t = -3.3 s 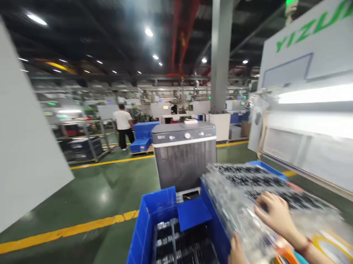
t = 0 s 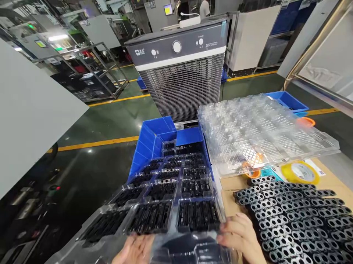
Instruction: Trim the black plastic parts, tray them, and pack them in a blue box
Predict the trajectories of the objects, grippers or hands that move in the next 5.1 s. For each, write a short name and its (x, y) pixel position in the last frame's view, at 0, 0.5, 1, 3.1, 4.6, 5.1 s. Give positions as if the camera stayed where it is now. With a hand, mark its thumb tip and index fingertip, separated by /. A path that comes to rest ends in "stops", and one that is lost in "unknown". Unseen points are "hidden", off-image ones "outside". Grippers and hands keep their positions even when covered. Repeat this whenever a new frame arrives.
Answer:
clear tray filled with black parts: (157, 205) (164, 161) (174, 162) (243, 189) stops
black ribbed plastic part: hidden hidden hidden (242, 174) (247, 157) (247, 157)
black ribbed plastic part: hidden hidden hidden hidden (240, 191) (233, 201)

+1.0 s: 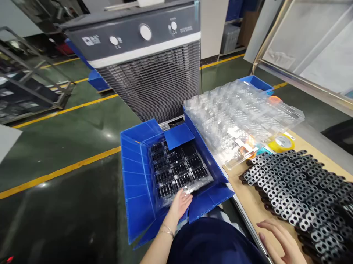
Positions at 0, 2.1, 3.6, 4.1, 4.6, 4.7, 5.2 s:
clear tray filled with black parts: (178, 169) (283, 181) stops
orange-handled screwdriver: hidden outside hidden hidden (275, 253) (282, 258) (286, 262)
black ribbed plastic part: hidden (254, 162) (254, 144) stops
black ribbed plastic part: hidden hidden (245, 174) (247, 187) (253, 134) stops
left hand: (183, 188)/(187, 190) (251, 162)/(250, 156) (246, 166)/(244, 163) (252, 180)/(249, 178) (253, 143)/(259, 135) (256, 148)/(259, 139) (264, 174)/(258, 165)
right hand: (262, 234)/(260, 226) outside/(268, 261) unknown

